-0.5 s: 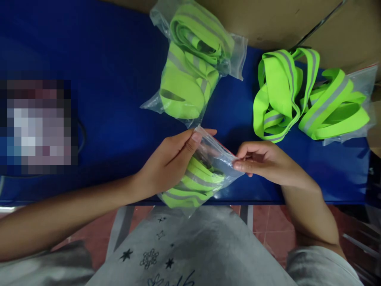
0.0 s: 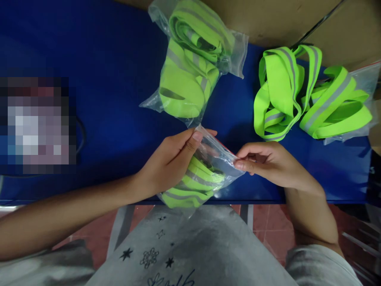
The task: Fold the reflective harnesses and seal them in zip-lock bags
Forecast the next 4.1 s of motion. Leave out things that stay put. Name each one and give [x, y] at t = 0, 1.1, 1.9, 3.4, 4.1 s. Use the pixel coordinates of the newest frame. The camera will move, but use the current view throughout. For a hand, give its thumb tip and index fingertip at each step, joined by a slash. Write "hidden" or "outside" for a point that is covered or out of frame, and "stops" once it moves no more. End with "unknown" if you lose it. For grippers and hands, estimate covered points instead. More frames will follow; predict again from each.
zip-lock bag with folded green harness: [198, 173] [199, 174] [198, 175] [199, 185] [198, 187]
left hand: [206, 134]/[218, 135] [208, 134]/[218, 137] [206, 136]/[216, 141] [216, 150]/[219, 153] [219, 154]/[218, 155]
right hand: [234, 170]/[236, 166] [229, 165]/[231, 163] [226, 167]/[227, 158] [223, 164]/[223, 161] [217, 162]/[221, 160]

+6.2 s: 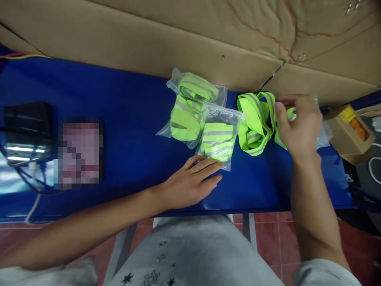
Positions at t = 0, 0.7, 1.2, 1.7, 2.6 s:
green reflective harness with black buckle: [286, 127] [249, 146] [213, 164] [198, 173] [226, 185]
left hand: [213, 184]/[221, 179] [224, 164]/[240, 173] [219, 174]/[220, 155] [193, 188]/[203, 161] [226, 201]/[203, 195]

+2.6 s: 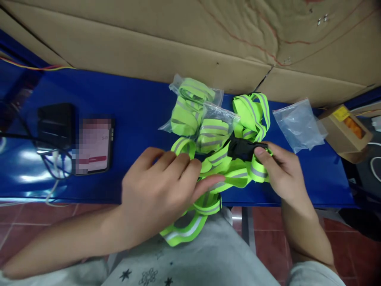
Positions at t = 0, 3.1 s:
green reflective harness with black buckle: [217, 171] [231, 153]
left hand: [215, 182]/[195, 175] [162, 99]/[149, 89]
right hand: [254, 153]/[259, 164] [324, 163]/[330, 157]

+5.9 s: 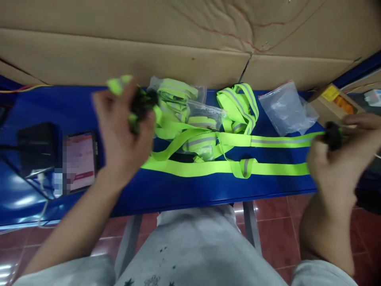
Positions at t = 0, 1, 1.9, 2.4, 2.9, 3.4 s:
green reflective harness with black buckle: [223, 151] [211, 154] [211, 149] [206, 149] [194, 147] [191, 147]
left hand: [150, 119]/[132, 82] [196, 158]/[214, 135] [207, 174]/[189, 116] [198, 181]/[212, 129] [182, 128]/[196, 142] [182, 143]/[179, 159]
right hand: [313, 140]/[337, 124] [238, 159]/[220, 137] [237, 173]/[243, 116] [240, 153]/[225, 92] [222, 154]/[203, 138] [215, 166]/[200, 133]

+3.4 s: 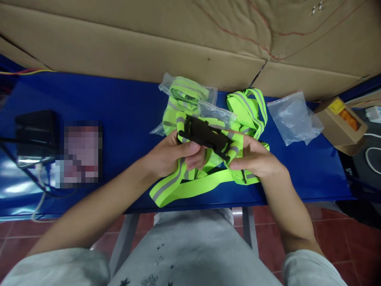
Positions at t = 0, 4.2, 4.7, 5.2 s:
green reflective harness with black buckle: [207, 149] [228, 111] [240, 96] [223, 113]
left hand: [204, 146]/[196, 161] [250, 115]/[251, 73] [257, 129]/[269, 122] [249, 119]/[259, 112]
right hand: [229, 171]/[214, 135] [247, 95]/[253, 30] [270, 76]/[297, 14] [263, 97]/[257, 64]

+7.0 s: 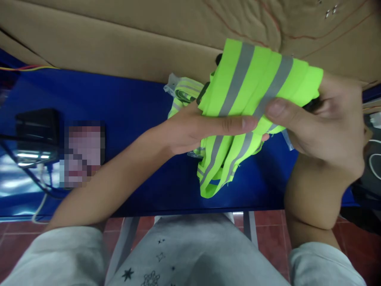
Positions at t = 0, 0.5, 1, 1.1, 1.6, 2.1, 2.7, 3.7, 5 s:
green reflective harness with black buckle: [247, 103] [265, 91] [229, 103] [232, 97] [244, 105] [232, 63] [203, 36] [190, 32] [237, 56]
left hand: [265, 124]/[276, 113] [260, 145]/[262, 131] [256, 117]/[252, 99] [252, 125]/[249, 100] [261, 129]/[262, 108] [234, 62]/[253, 32] unknown

